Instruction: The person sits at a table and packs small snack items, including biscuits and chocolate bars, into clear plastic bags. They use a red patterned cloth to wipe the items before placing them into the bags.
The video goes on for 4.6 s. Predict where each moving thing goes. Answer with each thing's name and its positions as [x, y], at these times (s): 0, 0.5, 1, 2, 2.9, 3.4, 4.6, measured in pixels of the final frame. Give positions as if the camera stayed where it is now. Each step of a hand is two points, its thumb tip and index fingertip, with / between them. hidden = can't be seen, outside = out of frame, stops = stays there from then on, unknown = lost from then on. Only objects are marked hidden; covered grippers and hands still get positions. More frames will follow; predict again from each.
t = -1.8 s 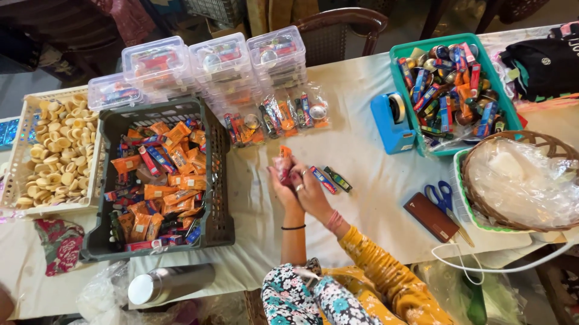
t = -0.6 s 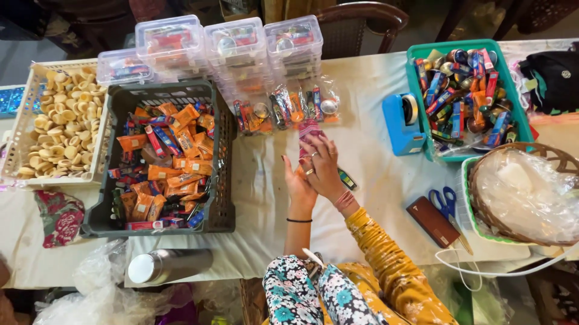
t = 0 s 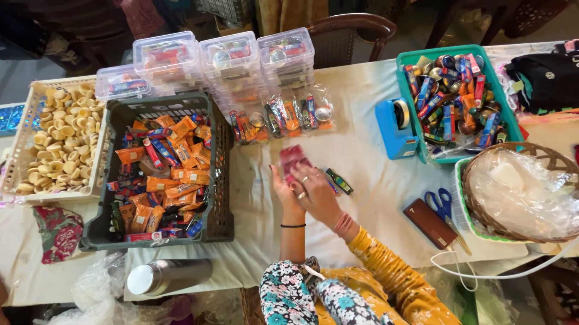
red patterned cloth: [293, 161] [298, 155] [306, 158] [294, 151] [289, 155] [307, 162] [322, 168]
small orange packet: [292, 181] [301, 177] [304, 174] hidden [289, 174] [296, 162] [308, 163]
left hand: [274, 169]/[292, 160] [291, 161]/[297, 153] [301, 163]/[306, 154] [286, 165]/[301, 150] [280, 164]/[294, 148] [280, 161]/[286, 148] [295, 160]/[297, 153]
right hand: [296, 183]/[293, 169] [312, 166]/[307, 152] [312, 168]/[313, 156] [293, 177]/[293, 151] [293, 178]/[288, 156] [309, 167]/[306, 158] [325, 162]/[322, 155]

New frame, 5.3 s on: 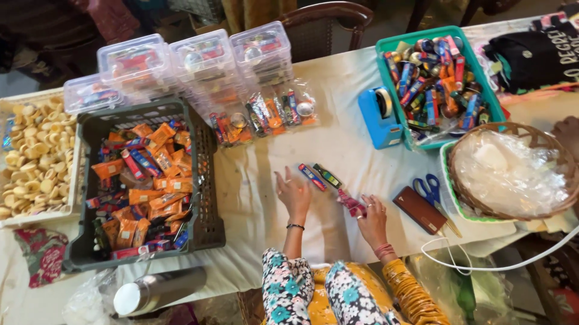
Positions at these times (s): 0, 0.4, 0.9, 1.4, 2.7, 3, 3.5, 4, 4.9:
small dark green bottle: [327, 176] [327, 176] [327, 176] [327, 176] [327, 176] [327, 176] [327, 176] [327, 176] [343, 161]
small clear plastic bag: hidden hidden hidden hidden [433, 241] [393, 227] [340, 234] [320, 191] [302, 181]
left hand: [307, 181]/[286, 168] [337, 188]/[333, 176] [372, 179]/[362, 166] [540, 179]/[536, 140] [409, 215]/[419, 197] [365, 248]/[348, 214] [332, 231]/[333, 227] [309, 205]/[304, 196] [297, 180]/[305, 178]
right hand: [358, 211]/[363, 197] [358, 217]/[357, 201] [407, 266]/[399, 254] [578, 175]/outside [425, 248]/[421, 243] [412, 234]/[412, 229] [348, 237]/[348, 224] [336, 180]/[331, 178] [342, 155]/[341, 149]

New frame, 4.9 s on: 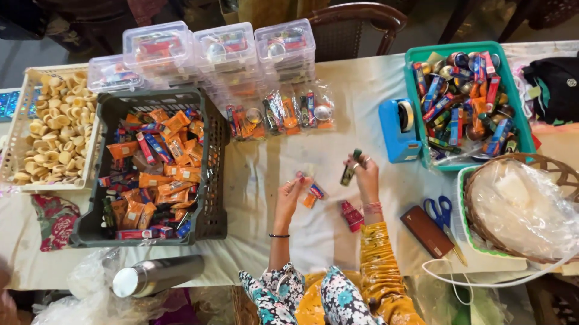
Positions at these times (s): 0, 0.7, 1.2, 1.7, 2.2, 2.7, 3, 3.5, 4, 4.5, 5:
small dark green bottle: [350, 168] [337, 173] [347, 170] [355, 169] [349, 172] [325, 182] [318, 184] [303, 209] [292, 207] [299, 208] [302, 200]
small blue and red box: [315, 189] [315, 189] [315, 189] [315, 189] [315, 189] [315, 189] [315, 189] [315, 189] [319, 179] [355, 145] [350, 167]
small clear plastic bag: [306, 182] [314, 191] [311, 189] [311, 192] [307, 193] [311, 200] [312, 208] [312, 201] [295, 197] [305, 203] [307, 202]
left hand: [300, 180]/[308, 180] [312, 190]/[315, 187] [304, 186]/[309, 179] [306, 187]/[312, 183] [309, 191]/[313, 185] [319, 196]/[321, 187] [322, 198]/[322, 191] [313, 194]/[315, 190] [293, 187]/[297, 184] [312, 195]/[312, 194] [316, 198]/[312, 197]
right hand: [351, 162]/[351, 156] [332, 175]/[345, 152] [346, 168]/[362, 154] [355, 168]/[379, 157] [346, 169]/[361, 155] [328, 173]/[336, 159] [325, 168]/[331, 161] [331, 164]/[323, 164] [323, 187]/[328, 180] [362, 163]/[368, 159] [339, 181]/[366, 136]

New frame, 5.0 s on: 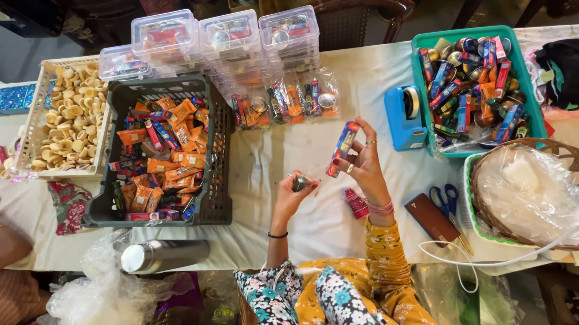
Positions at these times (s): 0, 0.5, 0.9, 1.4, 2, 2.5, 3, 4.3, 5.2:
small orange packet: hidden hidden hidden hidden hidden hidden hidden [342, 142] [327, 172]
small dark green bottle: [299, 186] [298, 187] [299, 195] [298, 196] [299, 199] [296, 200] [300, 202] [290, 192] [300, 194]
small blue and red box: [343, 149] [340, 148] [328, 161] [325, 161] [324, 165] [312, 183] [310, 201] [299, 192] [311, 199]
left hand: [314, 184]/[310, 183] [312, 187]/[310, 185] [312, 183]/[316, 177] [309, 179]/[312, 173] [308, 181]/[311, 172] [309, 182]/[312, 175] [305, 176]/[308, 170] [304, 183]/[302, 172] [317, 191]/[315, 181]
right hand: [333, 163]/[359, 119] [336, 156]/[350, 121] [329, 161]/[332, 137] [328, 158]/[333, 137] [323, 161]/[329, 140] [315, 164]/[318, 158] [314, 177]/[311, 172] [351, 149]/[346, 144] [331, 168]/[331, 160]

